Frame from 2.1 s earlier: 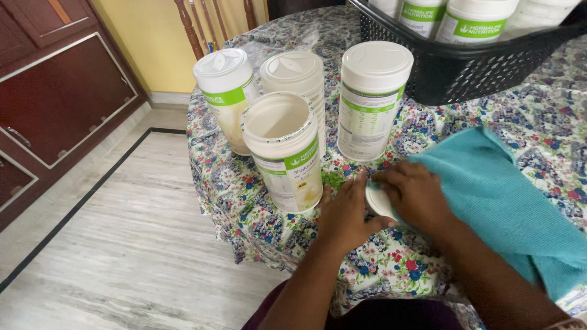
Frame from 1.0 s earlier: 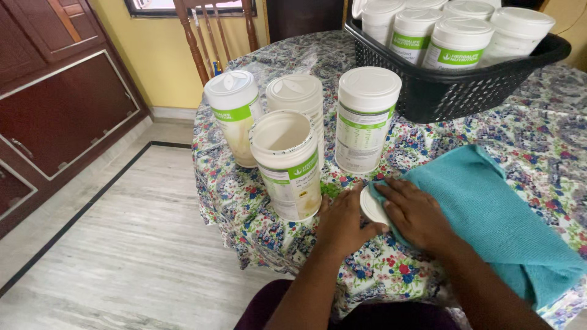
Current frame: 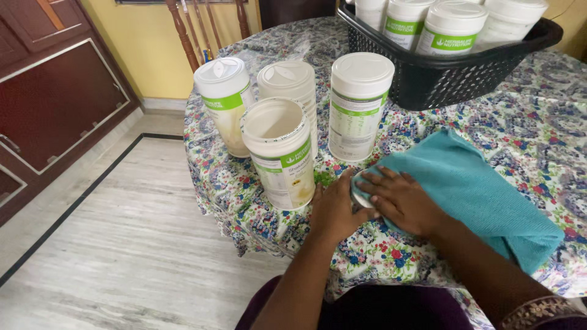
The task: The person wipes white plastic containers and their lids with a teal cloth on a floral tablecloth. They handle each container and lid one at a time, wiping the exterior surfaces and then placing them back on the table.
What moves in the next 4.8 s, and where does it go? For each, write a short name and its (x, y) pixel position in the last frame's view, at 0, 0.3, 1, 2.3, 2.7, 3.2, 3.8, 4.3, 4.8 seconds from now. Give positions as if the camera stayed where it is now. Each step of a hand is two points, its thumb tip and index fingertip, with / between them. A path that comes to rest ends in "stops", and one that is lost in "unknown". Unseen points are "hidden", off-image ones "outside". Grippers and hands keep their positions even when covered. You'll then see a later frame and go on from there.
teal cloth: (468, 192) (471, 194) (481, 193) (473, 198) (476, 197) (467, 193) (475, 194) (476, 192) (496, 204)
right hand: (373, 198)/(359, 180) (373, 196)/(360, 175) (395, 190)/(383, 175) (365, 194)/(357, 177) (391, 221)/(373, 208) (365, 201)/(355, 188) (385, 220)/(374, 208) (383, 182)/(376, 170) (414, 207)/(410, 195)

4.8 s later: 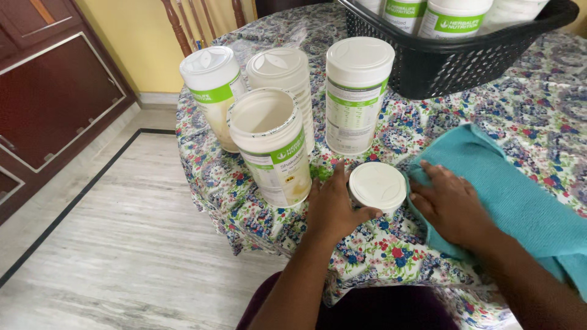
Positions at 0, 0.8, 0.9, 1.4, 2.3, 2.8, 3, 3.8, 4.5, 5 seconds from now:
teal cloth: (503, 195) (507, 210) (510, 206) (483, 197) (504, 198) (491, 199) (494, 201) (484, 199) (478, 191) (471, 195)
left hand: (382, 215)/(338, 160) (382, 215)/(341, 160) (382, 215)/(340, 160) (378, 215)/(335, 160) (382, 217)/(339, 162) (380, 214)/(341, 162) (380, 215)/(339, 161) (379, 213)/(340, 162) (381, 215)/(338, 161) (367, 208)/(339, 159)
right hand: (415, 200)/(410, 187) (417, 205)/(411, 187) (411, 187)/(408, 174) (360, 178)/(356, 164) (410, 199)/(399, 186) (369, 193)/(360, 180) (382, 182)/(375, 173) (380, 208)/(368, 195) (393, 203)/(376, 182) (362, 201)/(353, 182)

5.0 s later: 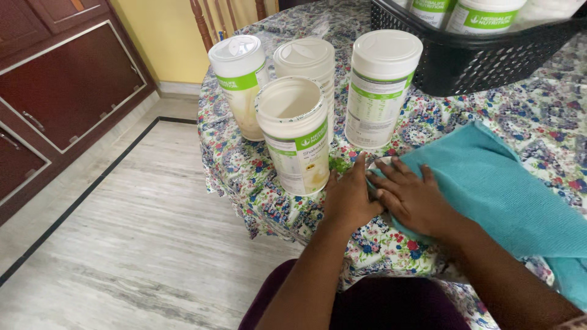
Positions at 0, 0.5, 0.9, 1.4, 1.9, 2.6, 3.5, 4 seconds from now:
teal cloth: (495, 192) (518, 187) (495, 185) (500, 186) (523, 205) (537, 202) (528, 204) (537, 209)
round white lid: (393, 179) (393, 179) (388, 180) (391, 179) (392, 177) (398, 175) (383, 177) (378, 167)
left hand: (385, 202)/(359, 152) (399, 209)/(357, 153) (397, 209)/(358, 152) (398, 208)/(356, 152) (399, 208)/(362, 154) (379, 191)/(373, 178) (365, 184)/(367, 157) (389, 202)/(396, 186)
right hand: (381, 194)/(371, 175) (418, 170)/(413, 157) (371, 164)/(371, 157) (403, 164)/(401, 154) (420, 184)/(424, 183) (430, 195)/(429, 187) (413, 201)/(410, 193) (409, 204)/(413, 191)

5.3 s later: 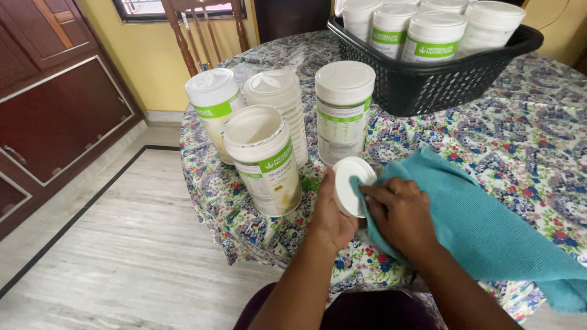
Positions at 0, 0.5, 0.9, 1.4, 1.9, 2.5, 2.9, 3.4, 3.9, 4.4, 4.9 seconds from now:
teal cloth: (477, 225) (466, 226) (456, 207) (452, 205) (487, 244) stops
round white lid: (355, 186) (352, 186) (359, 178) (370, 178) (271, 104) (258, 123) (298, 153) (297, 156) (294, 157) (310, 144) (307, 155)
white shake container with green label: (266, 165) (266, 165) (266, 165) (266, 165) (266, 165) (284, 167) (326, 172) (326, 173) (324, 174) (336, 168) (331, 177)
left hand: (327, 174)/(358, 169) (328, 171)/(356, 170) (338, 164)/(360, 170) (378, 186)/(360, 163) (300, 125)/(263, 85) (276, 141)/(258, 113) (299, 145)/(290, 129) (307, 156)/(288, 118) (306, 168)/(292, 119) (282, 171)/(252, 111) (350, 136)/(317, 89)
right hand: (370, 202)/(365, 190) (372, 212)/(358, 205) (363, 198)/(355, 187) (372, 214)/(369, 190) (376, 167)/(376, 143) (289, 194)/(309, 133) (340, 212)/(349, 141) (345, 218)/(346, 149) (344, 218)/(343, 151) (348, 207)/(357, 137) (346, 214)/(346, 147)

